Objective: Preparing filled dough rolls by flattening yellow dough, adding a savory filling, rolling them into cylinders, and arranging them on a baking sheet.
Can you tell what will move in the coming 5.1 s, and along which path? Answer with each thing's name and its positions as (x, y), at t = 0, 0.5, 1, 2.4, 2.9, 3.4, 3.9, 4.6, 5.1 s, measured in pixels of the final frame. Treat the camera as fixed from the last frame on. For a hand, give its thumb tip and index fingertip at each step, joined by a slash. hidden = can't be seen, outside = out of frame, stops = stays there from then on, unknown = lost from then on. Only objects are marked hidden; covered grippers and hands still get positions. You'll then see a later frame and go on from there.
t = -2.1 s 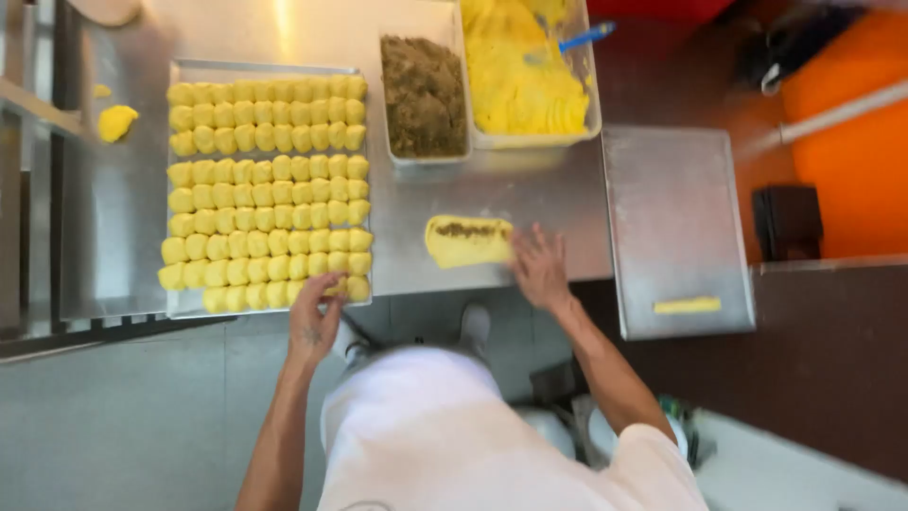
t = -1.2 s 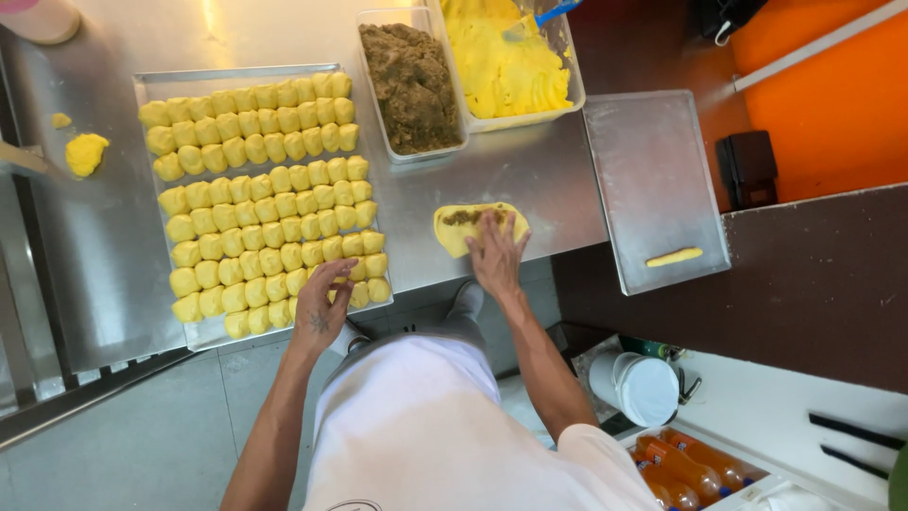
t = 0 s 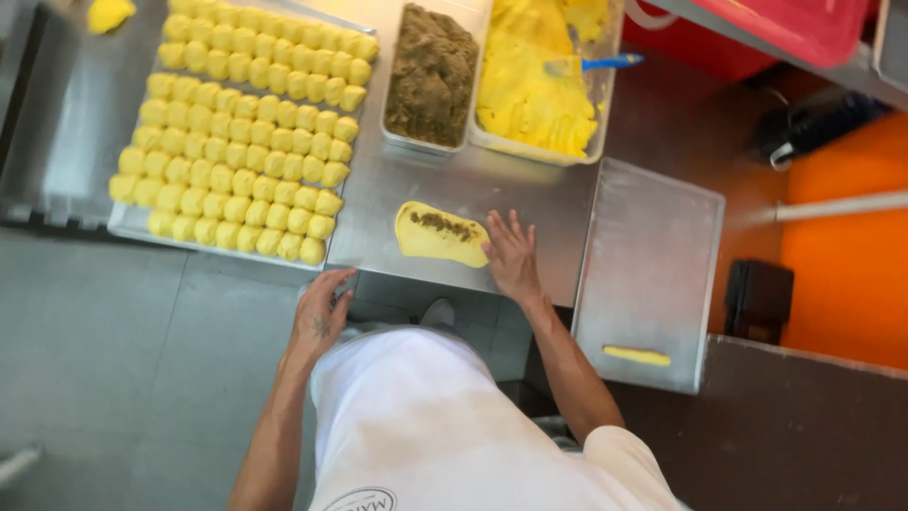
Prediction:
yellow dough piece with filling: (441, 234) (438, 236) (434, 233) (440, 238) (457, 243) (462, 242) (465, 241) (483, 248) (487, 259)
left hand: (348, 292)/(356, 270) (363, 253)/(382, 241) (366, 256)/(382, 243) (407, 224)/(412, 202) (431, 209)/(413, 188) (414, 226)/(394, 212) (445, 221)/(424, 190) (472, 297)/(452, 260) (463, 305)/(452, 270)
right hand: (484, 244)/(488, 218) (447, 266)/(468, 246) (450, 249)/(477, 231) (490, 260)/(556, 243) (489, 288)/(493, 263) (499, 253)/(498, 230) (458, 292)/(470, 261) (535, 287)/(530, 279) (503, 277)/(497, 263)

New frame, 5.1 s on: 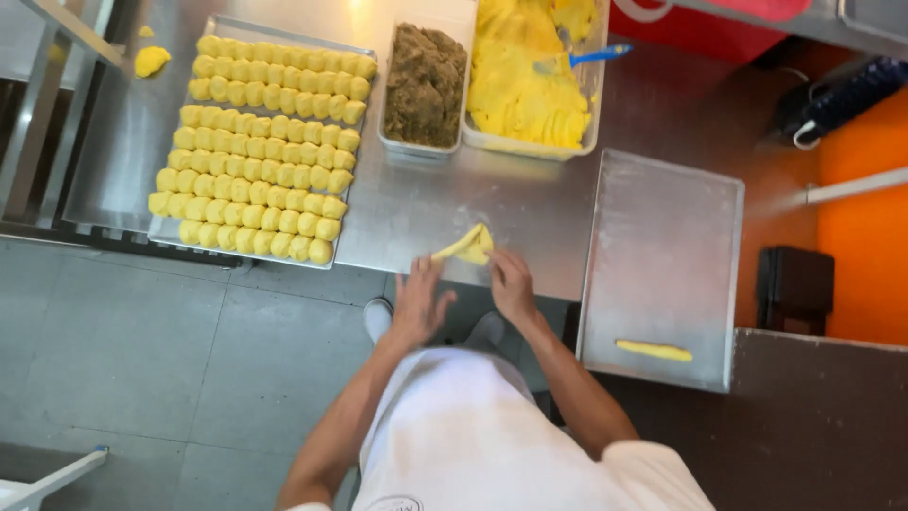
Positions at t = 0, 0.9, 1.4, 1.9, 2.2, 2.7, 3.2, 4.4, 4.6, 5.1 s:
yellow dough piece with filling: (468, 246) (470, 263) (552, 302) (652, 332) (651, 338) stops
yellow dough piece: (189, 231) (189, 231) (189, 231) (189, 231) (189, 231) (189, 231) (189, 231) (429, 266) (470, 267) (447, 249)
left hand: (455, 296)/(441, 262) (446, 314)/(448, 282) (545, 316)/(548, 298) (636, 339)/(639, 327) (624, 343)/(627, 334) (400, 224)/(401, 208) (150, 235)/(147, 232) (422, 265)/(427, 252) (473, 269)/(477, 256) (444, 243)/(451, 234)
right hand: (494, 266)/(486, 253) (512, 294)/(492, 269) (572, 310)/(570, 293) (673, 339)/(683, 324) (685, 345)/(680, 335) (581, 222)/(593, 193) (557, 140)/(553, 133) (608, 146)/(550, 148) (604, 115)/(566, 116) (559, 158)/(520, 154)

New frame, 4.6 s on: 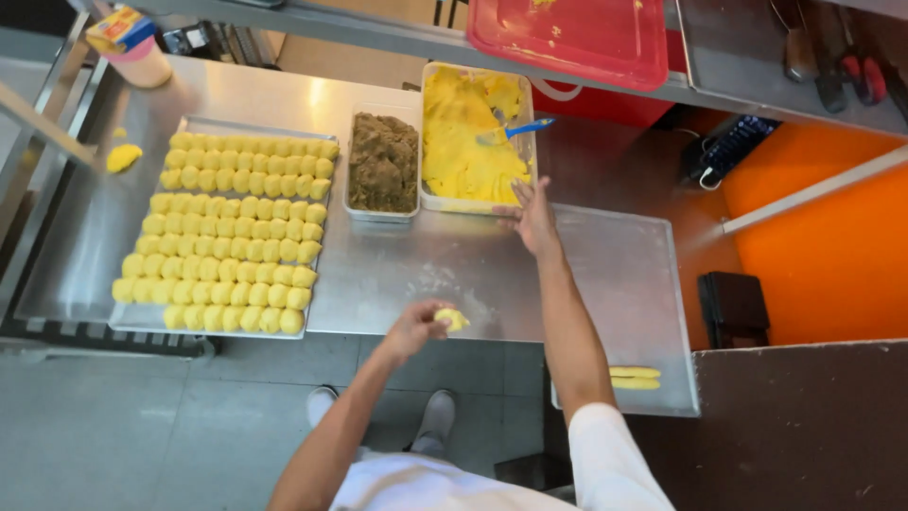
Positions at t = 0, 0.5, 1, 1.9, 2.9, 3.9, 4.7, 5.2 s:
yellow dough piece: (450, 319) (426, 305) (440, 297) (449, 295) (428, 297) (417, 296) stops
left hand: (452, 320)/(455, 308) (423, 300)/(428, 291) (438, 290)/(439, 288) (445, 304)/(447, 287) (398, 301)/(403, 293) (361, 308)/(363, 285) (369, 321)/(363, 308) (235, 378)/(233, 367)
right hand: (548, 175)/(517, 179) (517, 213)/(483, 214) (433, 321)/(438, 297) (434, 329)/(445, 300) (392, 325)/(403, 294) (354, 326)/(367, 296) (434, 340)/(447, 306) (352, 334)/(381, 300)

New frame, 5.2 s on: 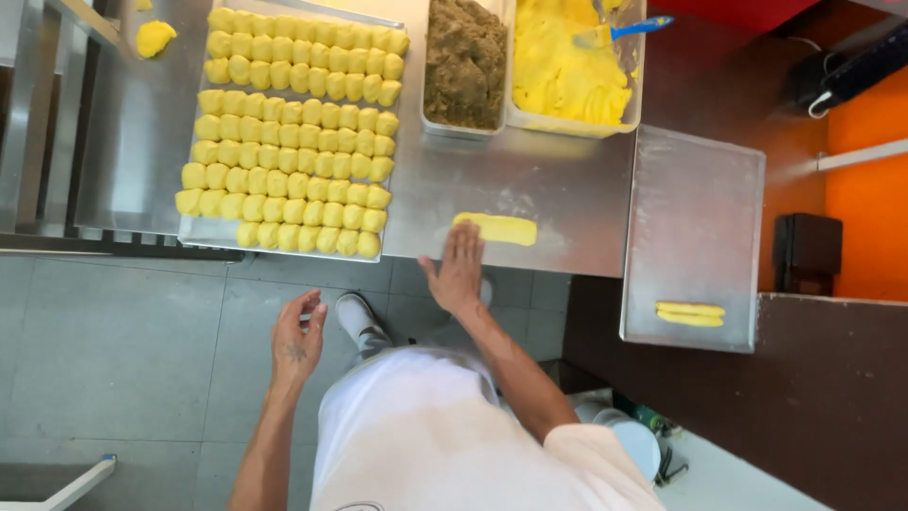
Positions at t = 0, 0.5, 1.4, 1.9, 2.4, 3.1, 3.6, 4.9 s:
left hand: (324, 307)/(319, 295) (514, 229)/(510, 212) (483, 180)/(463, 171) (472, 169)/(458, 139) (462, 170)/(444, 136) (454, 165)/(444, 136) (385, 215)/(378, 196) (338, 272)/(329, 260)
right hand: (426, 263)/(458, 229) (490, 269)/(504, 240) (497, 202)/(516, 178) (471, 160)/(478, 118) (471, 146)/(466, 127) (499, 156)/(483, 123) (496, 216)/(492, 192) (488, 125)/(476, 125)

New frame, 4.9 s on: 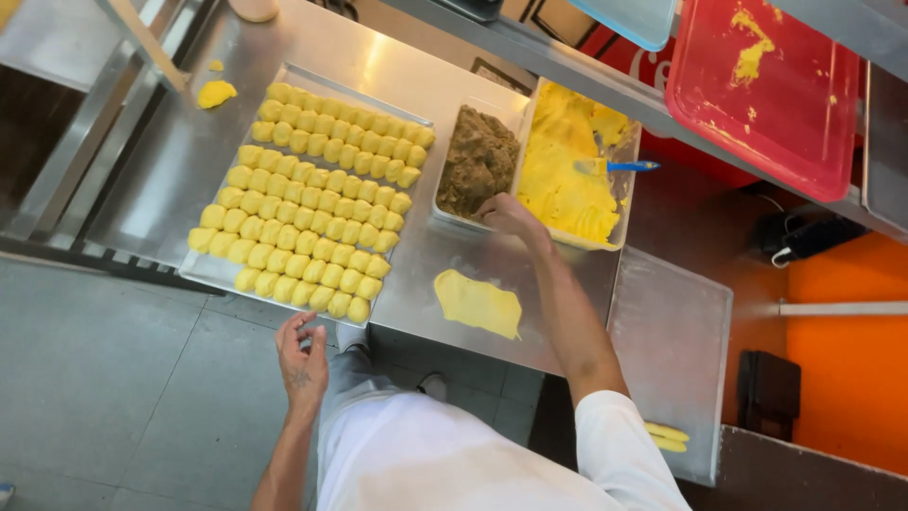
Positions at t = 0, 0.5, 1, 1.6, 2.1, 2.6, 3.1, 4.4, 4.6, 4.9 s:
left hand: (319, 329)/(314, 316) (336, 383)/(331, 368) (368, 450)/(370, 428) (365, 346)/(380, 331) (330, 273)/(343, 265) (339, 285)/(354, 276) (322, 280)/(338, 273) (455, 301)/(442, 283) (425, 352)/(413, 334) (413, 345)/(406, 329)
right hand: (485, 218)/(475, 216) (469, 308)/(459, 281) (502, 338)/(488, 308) (500, 340)/(506, 314) (479, 306)/(513, 296) (483, 310)/(510, 307) (452, 294)/(481, 294) (516, 353)/(529, 321) (512, 353)/(520, 318) (506, 350)/(517, 317)

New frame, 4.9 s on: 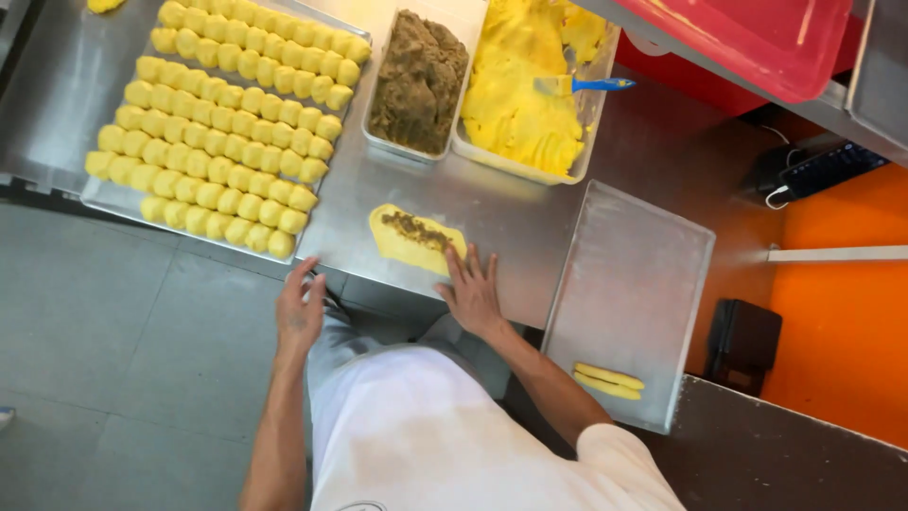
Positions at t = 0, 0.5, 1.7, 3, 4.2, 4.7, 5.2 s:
yellow dough piece: (417, 238) (429, 247) (420, 269) (429, 268) (635, 367) (640, 372) (630, 366)
left hand: (324, 277)/(319, 261) (411, 234)/(392, 204) (367, 291)/(334, 249) (416, 289)/(411, 254) (599, 362)/(605, 354) (605, 363)/(615, 343) (594, 353)/(606, 338)
right hand: (436, 287)/(449, 252) (464, 308)/(464, 287) (406, 191)/(422, 147) (439, 279)/(426, 252) (639, 368)/(643, 354) (652, 371)/(653, 353) (652, 375)/(645, 360)

